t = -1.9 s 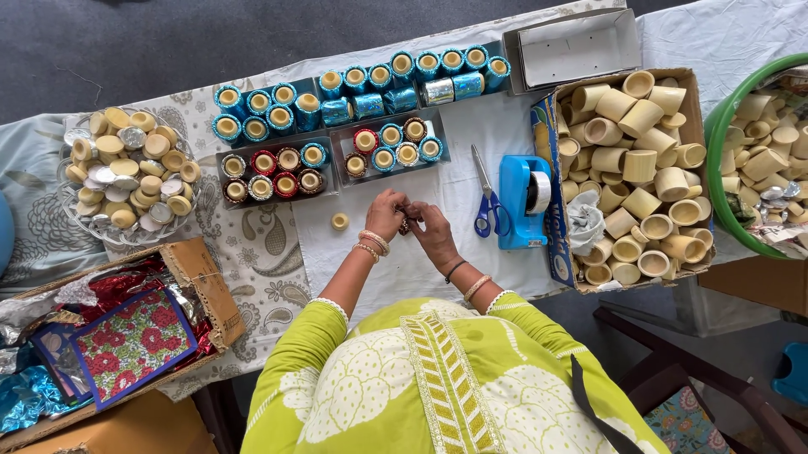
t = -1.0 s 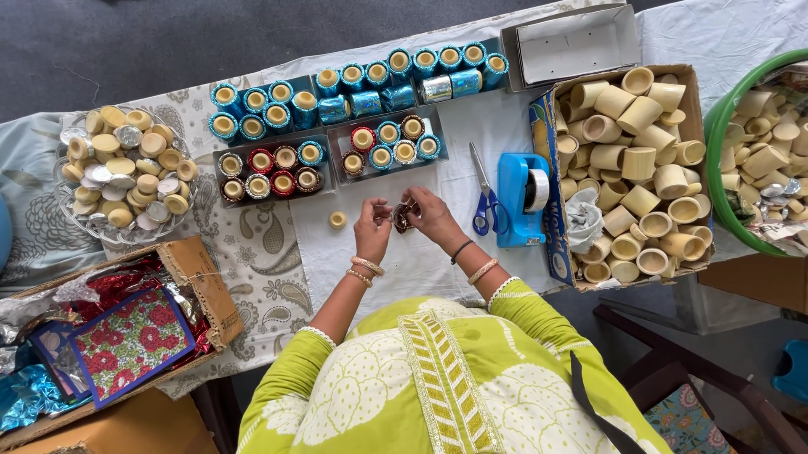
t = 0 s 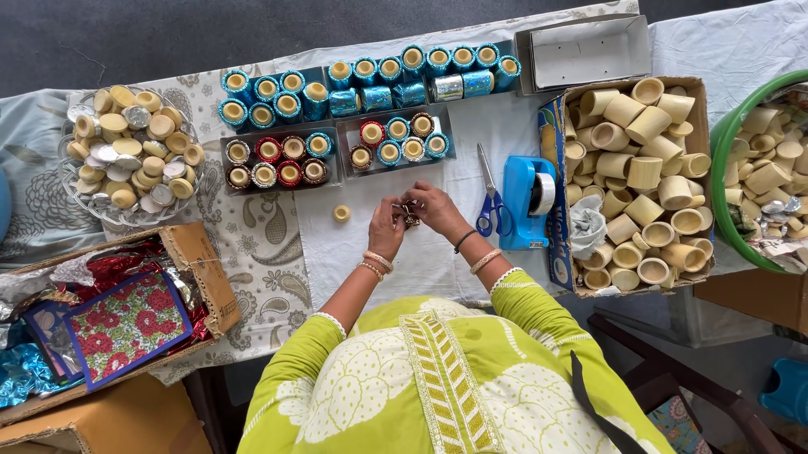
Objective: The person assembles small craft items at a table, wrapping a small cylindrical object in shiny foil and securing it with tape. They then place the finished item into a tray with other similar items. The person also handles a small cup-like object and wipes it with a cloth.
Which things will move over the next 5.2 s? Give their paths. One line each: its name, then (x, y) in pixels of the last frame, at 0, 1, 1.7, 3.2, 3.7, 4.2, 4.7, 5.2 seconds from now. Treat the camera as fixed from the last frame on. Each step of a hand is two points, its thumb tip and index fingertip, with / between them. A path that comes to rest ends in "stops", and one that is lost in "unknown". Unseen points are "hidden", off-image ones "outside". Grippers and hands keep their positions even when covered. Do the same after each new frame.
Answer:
left hand: (400, 217)/(398, 200) (404, 223)/(399, 205) (405, 223)/(404, 210) (395, 218)/(404, 204) (397, 222)/(413, 207) (413, 225)/(420, 214) (415, 225)/(418, 213) (412, 220)/(417, 207)
right hand: (413, 209)/(403, 200) (411, 213)/(407, 208) (412, 211)/(408, 203) (428, 229)/(410, 216) (446, 211)/(439, 201) (565, 235)/(565, 230) (549, 232)/(553, 235) (556, 235)/(556, 235)

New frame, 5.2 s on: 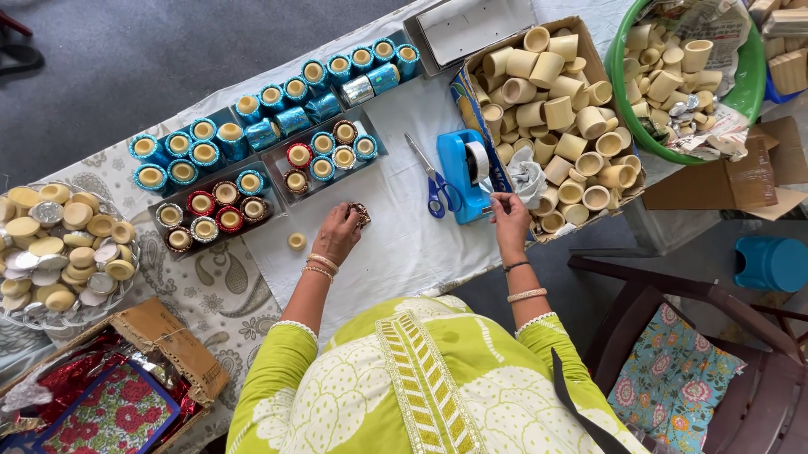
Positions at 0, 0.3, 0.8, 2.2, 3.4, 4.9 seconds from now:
piece of clear tape: (489, 197) (489, 207) (482, 226) (358, 210) hidden hidden
left hand: (355, 228)/(355, 214) (354, 228)/(354, 214) (353, 230)/(354, 215) (358, 228)/(352, 218) (351, 223)/(343, 200) (343, 230)/(341, 189)
right hand: (492, 197)/(492, 196) (493, 207)/(501, 205) (480, 224)/(483, 221) (355, 212)/(359, 209) (359, 226)/(358, 187) (352, 215)/(352, 189)

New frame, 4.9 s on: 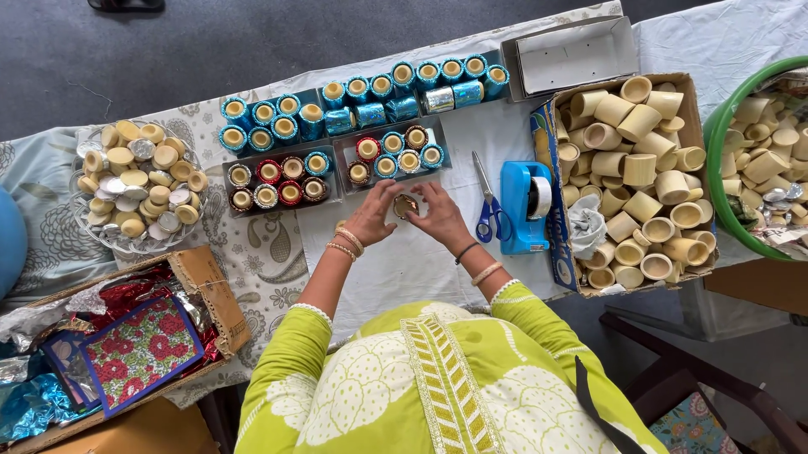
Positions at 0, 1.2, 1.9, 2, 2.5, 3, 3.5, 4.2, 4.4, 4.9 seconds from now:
left hand: (394, 225)/(404, 186) (399, 211)/(403, 184) (390, 210)/(386, 207) (391, 223)/(394, 216) (391, 223)/(396, 215) (390, 224)/(398, 211) (391, 224)/(399, 214) (391, 223)/(398, 215) (393, 223)/(398, 215) (389, 221)/(395, 208)
right hand: (407, 214)/(414, 189) (414, 228)/(404, 218) (406, 221)/(406, 217) (405, 220)/(406, 216) (409, 225)/(405, 215) (417, 217)/(411, 209) (404, 206)/(411, 197) (417, 220)/(410, 211) (420, 216)/(407, 209) (418, 213)/(412, 210)

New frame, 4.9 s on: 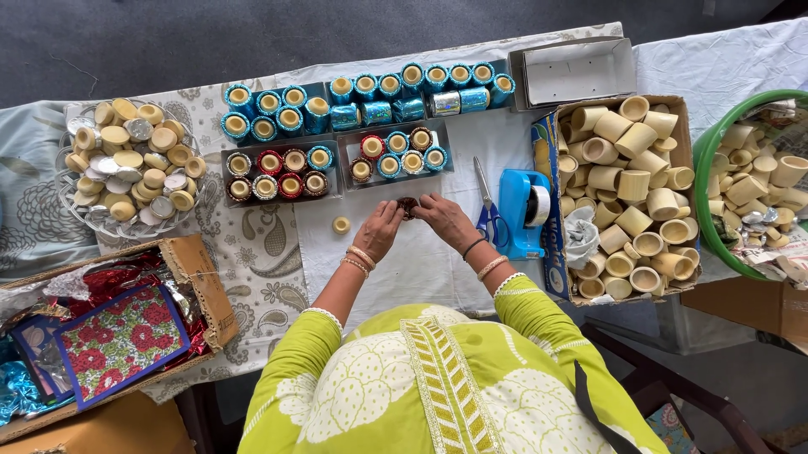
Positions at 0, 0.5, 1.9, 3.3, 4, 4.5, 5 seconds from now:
left hand: (393, 221)/(400, 208) (394, 216)/(401, 208) (402, 215)/(403, 196) (402, 216)/(411, 202) (402, 217)/(410, 198) (399, 213)/(395, 191) (399, 209)/(396, 197)
right hand: (423, 215)/(417, 212) (424, 212)/(417, 209) (416, 207)/(409, 198) (412, 201)/(414, 195) (410, 201)/(411, 195) stops

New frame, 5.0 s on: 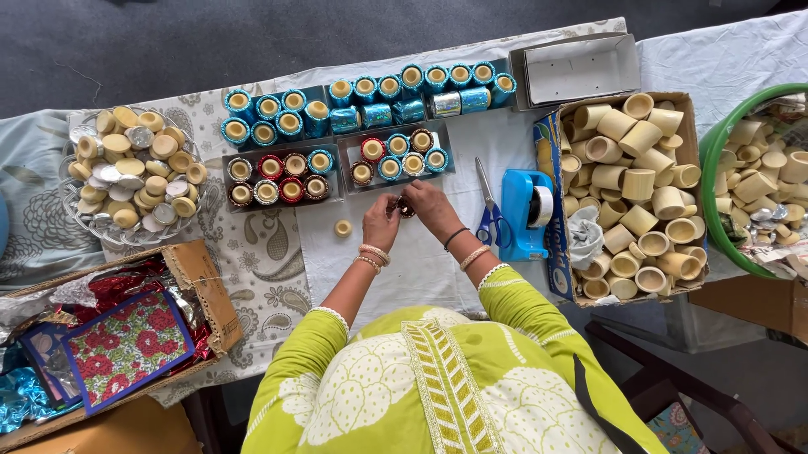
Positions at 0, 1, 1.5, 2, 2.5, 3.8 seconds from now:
right hand: (408, 201)/(407, 196) (416, 218)/(414, 210) (423, 218)/(416, 204) (417, 218)/(411, 205) stops

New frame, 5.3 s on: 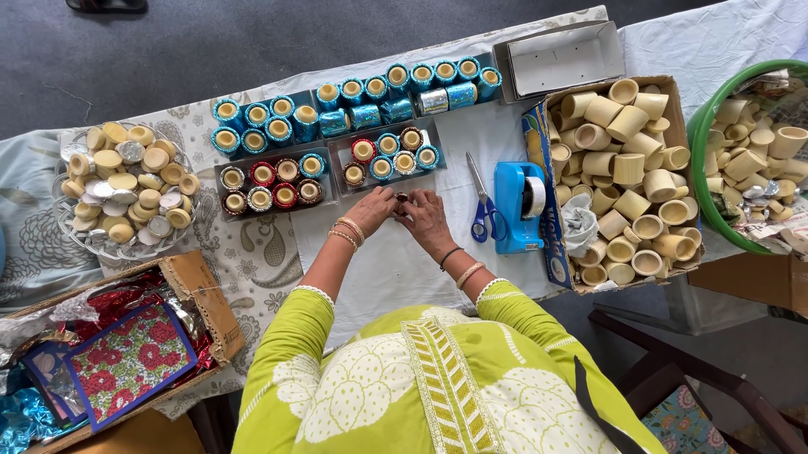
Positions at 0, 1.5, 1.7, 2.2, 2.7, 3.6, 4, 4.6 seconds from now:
piece of clear tape: hidden hidden (537, 226) (530, 242) (525, 259) (405, 203) hidden hidden
right hand: (397, 220)/(402, 213) (536, 231)/(541, 235) (540, 228)/(541, 234) (535, 245)/(540, 245) (522, 254)/(525, 255) (405, 209)/(408, 203) (402, 211)/(406, 200) (402, 208)/(400, 206)

